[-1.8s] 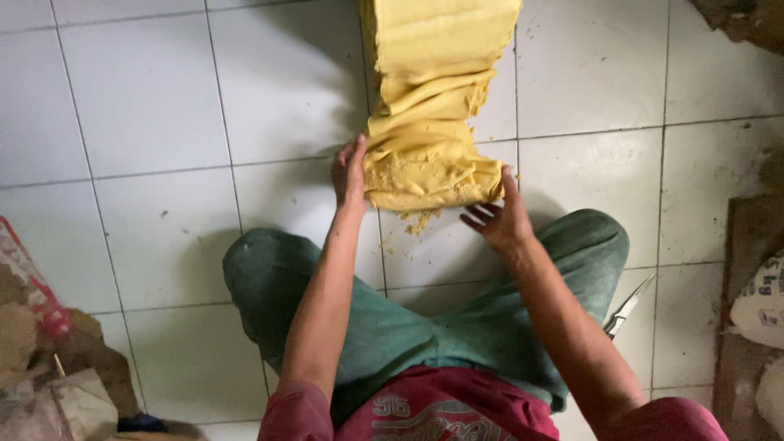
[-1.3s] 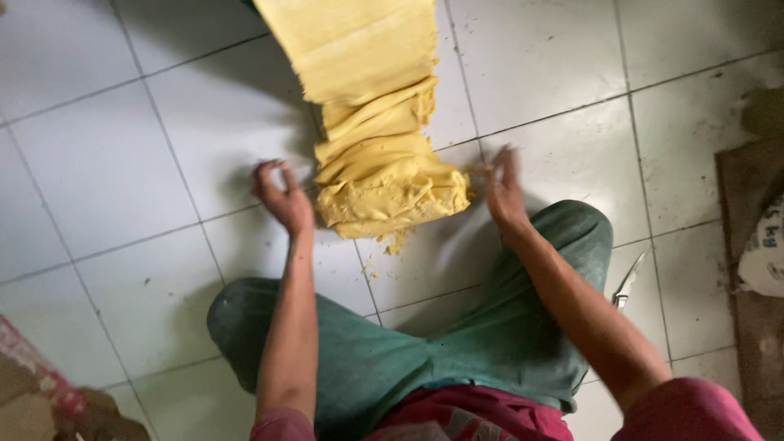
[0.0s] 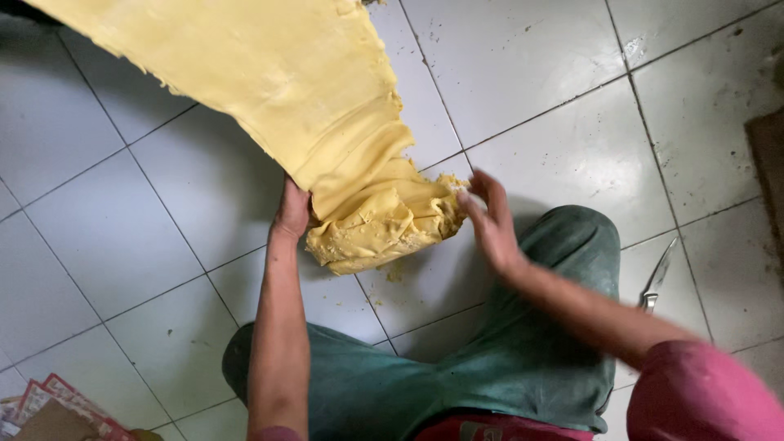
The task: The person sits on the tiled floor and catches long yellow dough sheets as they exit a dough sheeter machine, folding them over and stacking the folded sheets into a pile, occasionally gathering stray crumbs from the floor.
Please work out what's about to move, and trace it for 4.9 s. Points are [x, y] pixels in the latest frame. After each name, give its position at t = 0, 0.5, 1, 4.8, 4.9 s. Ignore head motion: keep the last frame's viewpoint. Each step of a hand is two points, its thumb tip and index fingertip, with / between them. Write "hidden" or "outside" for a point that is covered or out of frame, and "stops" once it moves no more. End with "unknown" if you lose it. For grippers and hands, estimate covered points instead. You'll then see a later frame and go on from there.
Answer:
long yellow dough sheet: [321, 135] [307, 125] [270, 127] [290, 126] [286, 118]
left hand: [292, 164]/[309, 148] [307, 158]/[324, 153] [317, 198]/[327, 194] [330, 139]/[357, 96] [328, 132]/[359, 93]
right hand: [462, 197]/[476, 178] [403, 242]/[411, 228] [391, 275]/[394, 245] [416, 127]/[412, 72] [412, 151]/[404, 97]

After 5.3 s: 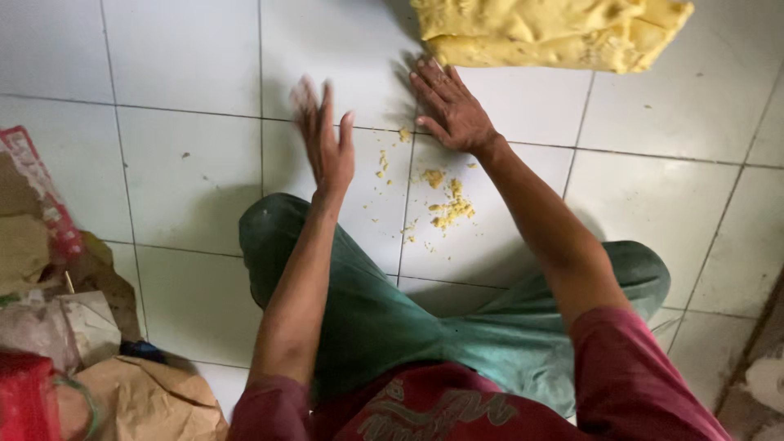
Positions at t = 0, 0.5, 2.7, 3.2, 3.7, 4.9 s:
left hand: [349, 109]/[325, 75] [445, 202]/[448, 168] [498, 202]/[462, 165] [440, 201]/[441, 193] [429, 156]/[404, 120] outside
right hand: [412, 122]/[410, 72] [464, 208]/[464, 179] outside unknown

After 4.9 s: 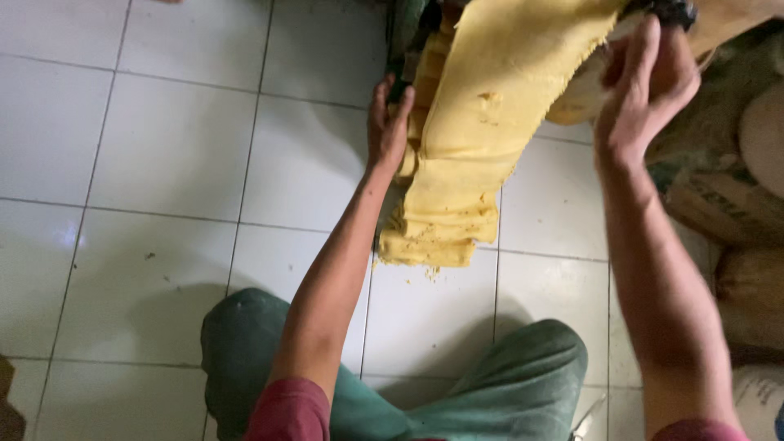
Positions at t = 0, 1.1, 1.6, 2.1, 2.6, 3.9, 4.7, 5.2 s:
long yellow dough sheet: [472, 135] [484, 133] [493, 121] [489, 126] [485, 159] [433, 205] [476, 122] [470, 148]
left hand: [412, 89]/[395, 69] [421, 221]/[392, 202] [429, 238]/[407, 218] [432, 276]/[428, 228] [430, 273]/[424, 220] [429, 391]/[454, 373] [417, 259]/[407, 244] [409, 260]/[416, 247]
right hand: [649, 39]/[618, 58] outside outside outside [663, 78]/[648, 68] [479, 237]/[477, 233] outside [495, 249]/[482, 250]

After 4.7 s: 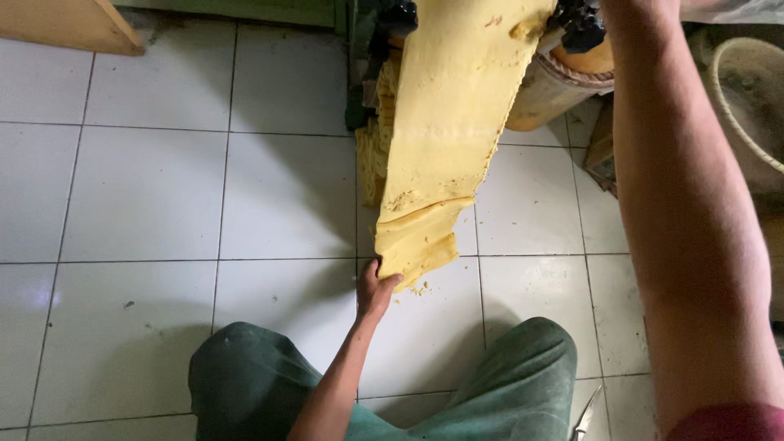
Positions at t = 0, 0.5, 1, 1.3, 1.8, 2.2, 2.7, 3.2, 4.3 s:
long yellow dough sheet: [441, 135] [438, 160] [422, 195] [430, 190] [436, 164] [433, 173] [430, 125] [432, 137] [451, 130]
left hand: [402, 274]/[390, 260] [393, 276]/[398, 262] [379, 274]/[389, 270] [381, 266]/[393, 271] [402, 246]/[402, 229] [398, 256]/[394, 238] [404, 221]/[398, 201] [413, 274]/[407, 257] [440, 285]/[436, 259]
right hand: outside/[596, 4] [475, 254]/[464, 257] [450, 251]/[431, 236] [448, 255]/[436, 234] [459, 242]/[447, 225] [448, 259]/[450, 241] [482, 88]/[495, 30] [457, 144]/[457, 141] [488, 255]/[459, 246]

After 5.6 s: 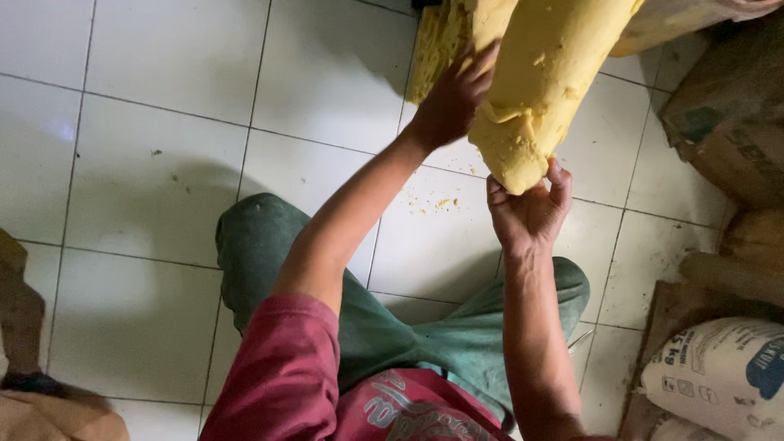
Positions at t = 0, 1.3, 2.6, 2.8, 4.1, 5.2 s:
long yellow dough sheet: [545, 80] [583, 9] [600, 41] [594, 60] [594, 60] [555, 32]
left hand: [496, 105]/[504, 74] [491, 15]/outside outside [468, 105]/[460, 86] [470, 278]/[487, 253] [504, 20]/[481, 16]
right hand: [557, 160]/[538, 144] [547, 37]/[553, 33] [587, 13]/outside [516, 148]/[525, 133] [483, 201]/[513, 186] [614, 14]/outside

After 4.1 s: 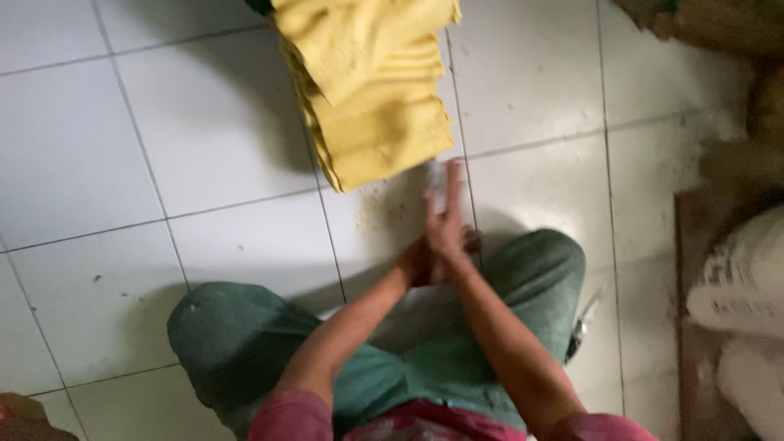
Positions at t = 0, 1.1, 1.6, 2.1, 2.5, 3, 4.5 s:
long yellow dough sheet: [374, 86] [304, 50] [339, 112] [369, 162] [318, 180] [343, 140] [351, 193]
left hand: [458, 262]/[467, 229] outside [359, 102]/[347, 67] [371, 315]/[378, 271] [329, 118]/[275, 65] [362, 97]/[315, 33] [399, 289]/[373, 255]
right hand: [434, 184]/[461, 155] outside [481, 55]/[447, 40] [460, 288]/[459, 272] [399, 60]/outside [377, 105]/[373, 53] [412, 263]/[393, 250]

